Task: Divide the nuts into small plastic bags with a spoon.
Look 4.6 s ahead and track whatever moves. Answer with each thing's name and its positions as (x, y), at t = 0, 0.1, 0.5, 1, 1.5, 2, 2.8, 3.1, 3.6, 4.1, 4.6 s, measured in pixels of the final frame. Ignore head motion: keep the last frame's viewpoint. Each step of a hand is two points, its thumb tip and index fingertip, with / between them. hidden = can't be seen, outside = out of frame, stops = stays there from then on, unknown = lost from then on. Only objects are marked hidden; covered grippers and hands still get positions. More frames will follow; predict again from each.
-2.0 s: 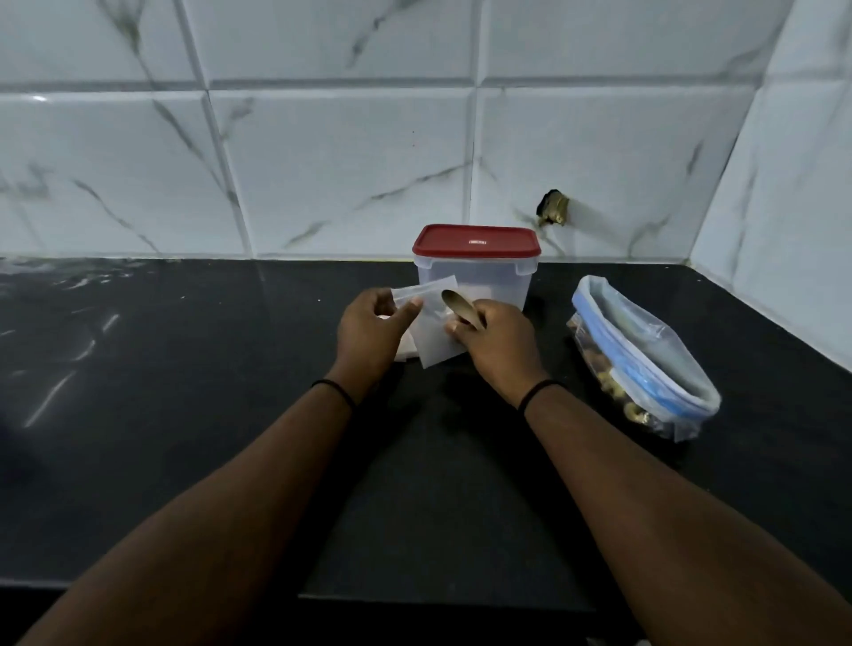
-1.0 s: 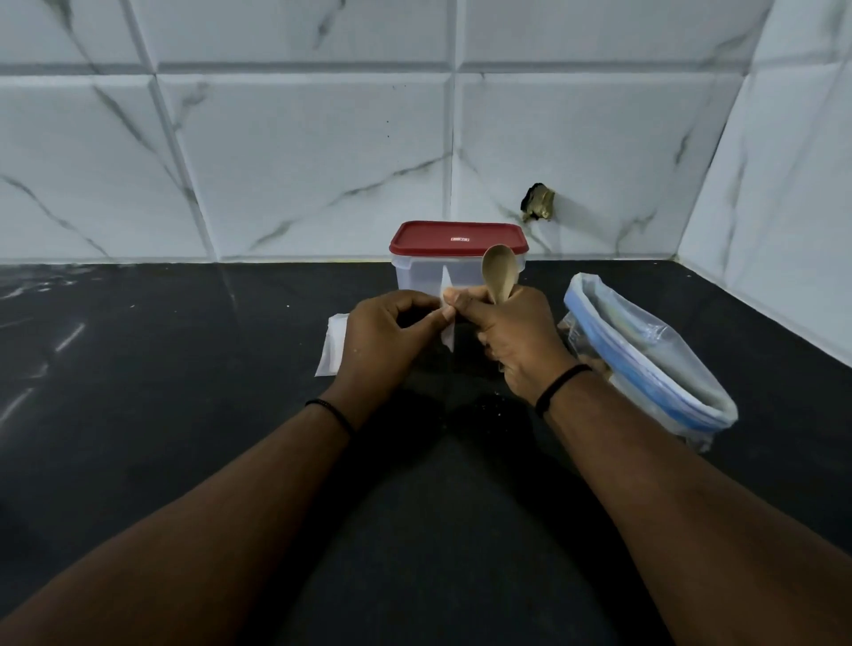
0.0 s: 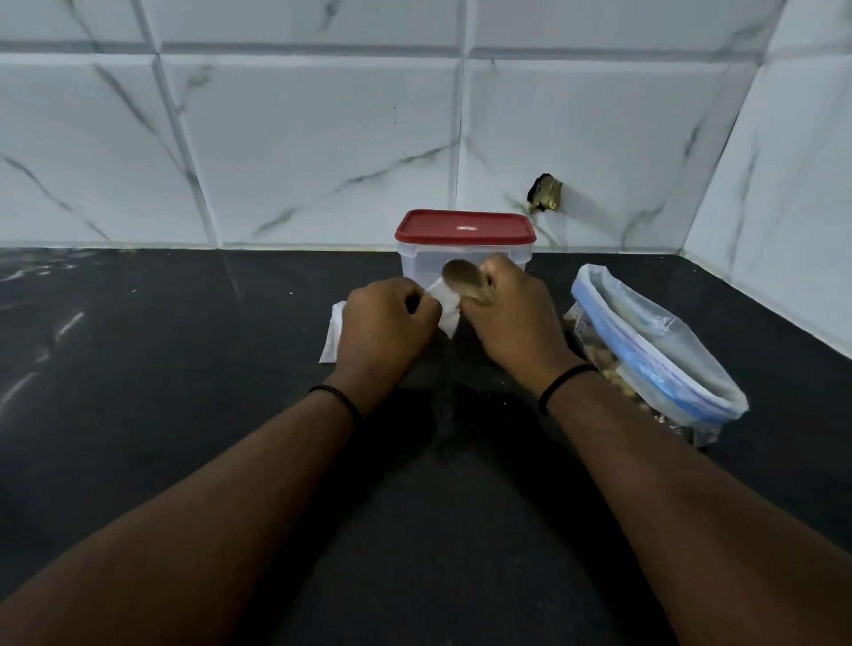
small wooden spoon: (471, 284) (465, 283) (504, 260) (476, 278) (491, 271) (529, 244) (651, 263) (669, 284) (615, 289) (601, 293) (596, 300)
small clear plastic bag: (446, 306) (445, 299) (450, 292) (453, 315) (457, 308) (447, 305) (584, 309) (612, 317) (547, 300) (529, 300) (522, 301)
left hand: (423, 295)/(424, 322) (415, 289)/(405, 317) (482, 339)/(450, 250) (470, 338)/(455, 282) (494, 348)/(461, 281) (482, 330)/(448, 288) (625, 329)/(588, 289) (654, 335)/(633, 306) (582, 315)/(566, 298) (569, 312)/(538, 296) (559, 310)/(528, 296)
right hand: (464, 290)/(480, 295) (468, 283)/(484, 277) (465, 283)/(473, 286) (479, 294)/(479, 300) (471, 285)/(482, 298) (511, 274)/(508, 264) (672, 268)/(657, 260) (665, 285)/(664, 280) (613, 272)/(616, 279) (602, 272)/(607, 284) (595, 285)/(594, 288)

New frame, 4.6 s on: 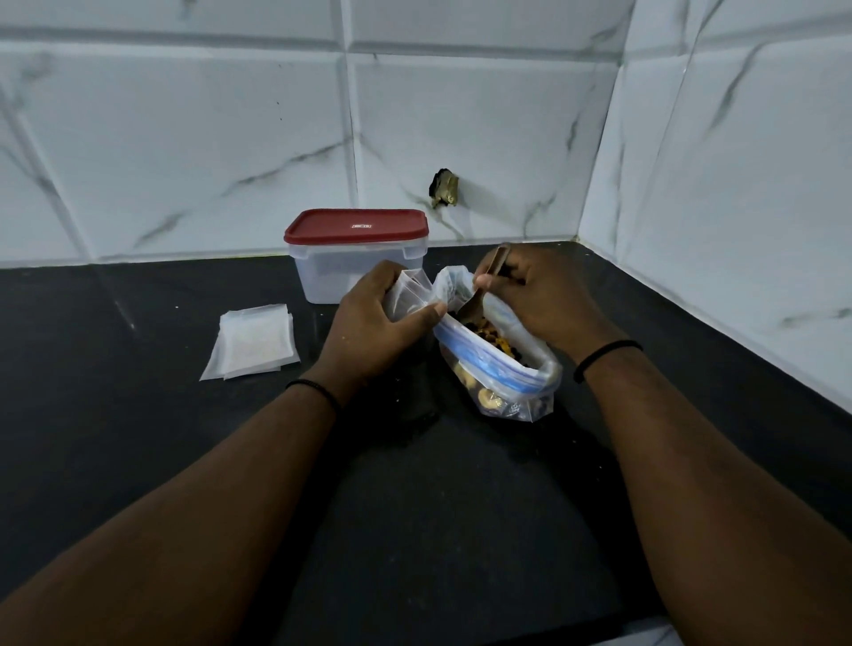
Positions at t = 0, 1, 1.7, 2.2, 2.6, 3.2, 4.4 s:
small wooden spoon: (482, 289) (479, 254) (474, 277) (481, 298) (487, 301) (465, 253) (480, 313)
right hand: (479, 274)/(479, 278) (500, 233)/(496, 246) (476, 265)/(470, 264) (478, 272)/(483, 291) (494, 279)/(490, 293) (481, 226)/(476, 237) (474, 288)/(477, 311)

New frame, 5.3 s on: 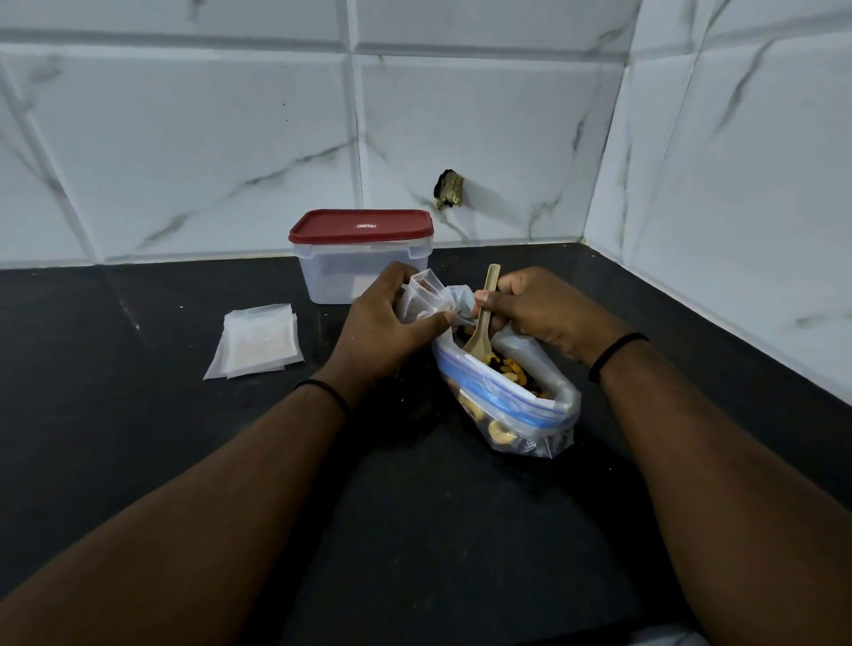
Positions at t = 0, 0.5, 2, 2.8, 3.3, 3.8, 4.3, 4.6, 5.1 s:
small wooden spoon: (485, 320) (502, 293) (468, 300) (501, 286) (454, 257) (478, 304) (489, 305) (496, 292) (457, 255)
right hand: (476, 292)/(480, 315) (510, 264)/(499, 288) (466, 274)/(461, 280) (518, 255)/(506, 274) (462, 235)/(453, 236) (473, 276)/(475, 290) (494, 274)/(488, 297) (507, 266)/(500, 282) (464, 238)/(454, 236)

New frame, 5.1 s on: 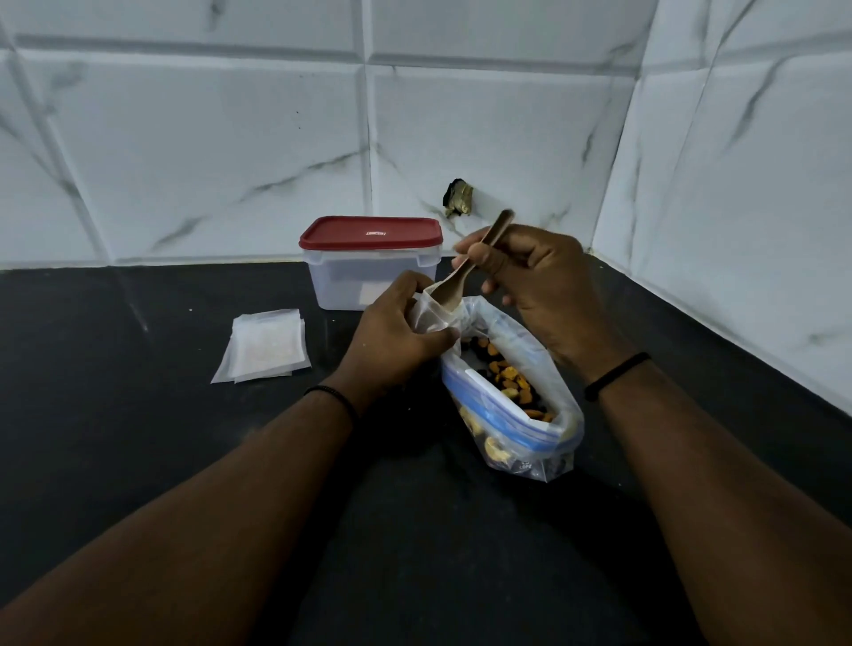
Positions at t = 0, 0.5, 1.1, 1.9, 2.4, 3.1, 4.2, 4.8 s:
small wooden spoon: (467, 265) (486, 318) (476, 328) (505, 301) (473, 267) (481, 296) (479, 328) (504, 293)
right hand: (475, 248)/(465, 246) (477, 292)/(495, 316) (474, 301)/(472, 318) (514, 274)/(505, 291) (480, 245)/(474, 254) (472, 274)/(484, 281) (472, 307)/(479, 320) (513, 271)/(505, 283)

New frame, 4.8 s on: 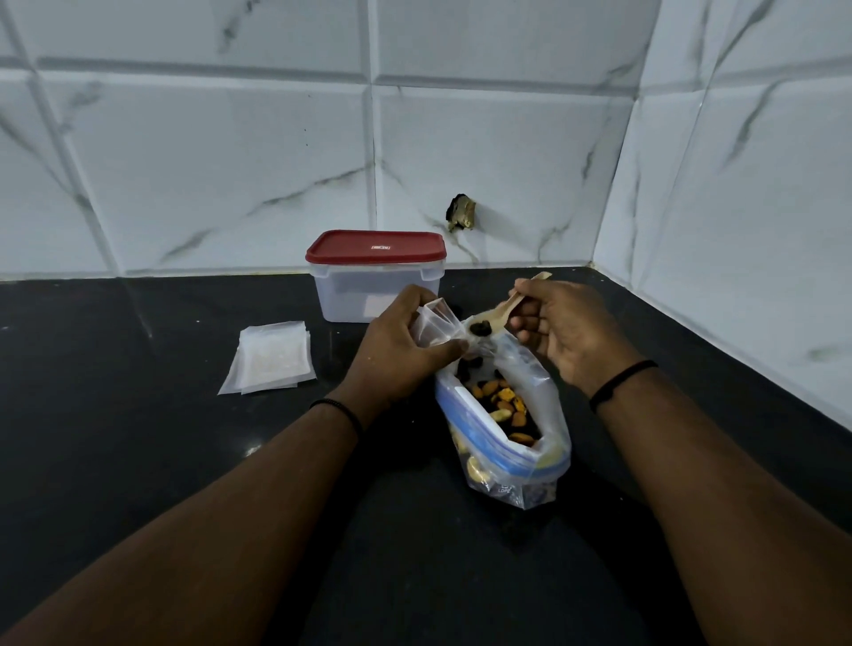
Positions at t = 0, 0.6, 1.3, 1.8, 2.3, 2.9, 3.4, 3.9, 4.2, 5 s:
small wooden spoon: (506, 306) (463, 283) (481, 341) (502, 330) (483, 286) (493, 364) (503, 333) stops
small clear plastic bag: (435, 324) (434, 328) (433, 326) (433, 326) (435, 329) (432, 321) (392, 320) (319, 356) (344, 364) (357, 363)
large blue-striped zip bag of nuts: (503, 422) (503, 422) (503, 422) (503, 422) (503, 422) (503, 422) (500, 383) (526, 387) stops
left hand: (465, 340)/(444, 306) (464, 339)/(444, 308) (451, 346)/(443, 309) (457, 343)/(445, 307) (457, 345)/(446, 307) (452, 343)/(428, 300) (359, 265)/(373, 288) (256, 290)/(301, 316) (327, 317)/(329, 327) (343, 327)/(342, 334)
right hand: (515, 285)/(507, 297) (465, 275)/(459, 269) (476, 318)/(478, 324) (510, 301)/(507, 313) (502, 259)/(497, 275) (521, 313)/(555, 354) (509, 434)/(514, 396) (330, 353)/(332, 356) (371, 324)/(365, 334) (361, 326)/(367, 328)

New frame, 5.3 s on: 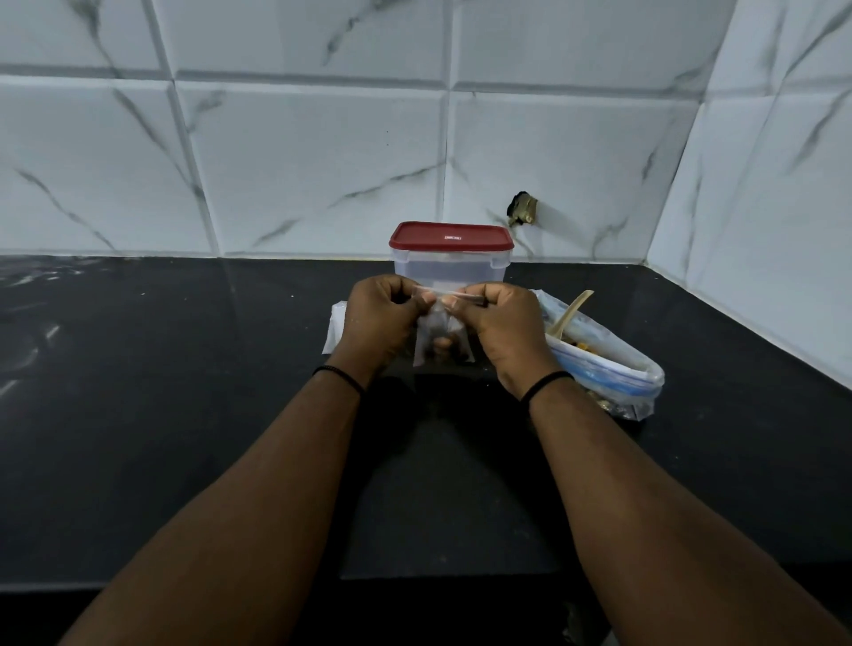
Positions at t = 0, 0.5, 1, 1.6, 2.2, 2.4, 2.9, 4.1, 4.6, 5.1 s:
small clear plastic bag: (443, 329) (443, 319) (387, 355) (313, 378) (284, 383) stops
small clear plastic bag: hidden hidden hidden (360, 326) (426, 285) (447, 295) (432, 305) (438, 304) (448, 313) (457, 309)
left hand: (427, 298)/(427, 305) (419, 286)/(421, 291) (358, 313)/(361, 315) (303, 340)/(291, 338) (391, 257)/(392, 311) (425, 263)/(431, 295) (411, 278)/(411, 295) (427, 297)/(430, 306) (432, 304)/(423, 315) (486, 352)/(459, 257)
right hand: (448, 300)/(452, 300) (465, 288)/(462, 295) (412, 329)/(407, 337) (370, 324)/(402, 337) (436, 309)/(436, 306) (461, 320)/(463, 315) (415, 332)/(431, 296) (447, 307)/(444, 310) (455, 298)/(459, 296) (457, 296)/(462, 301)

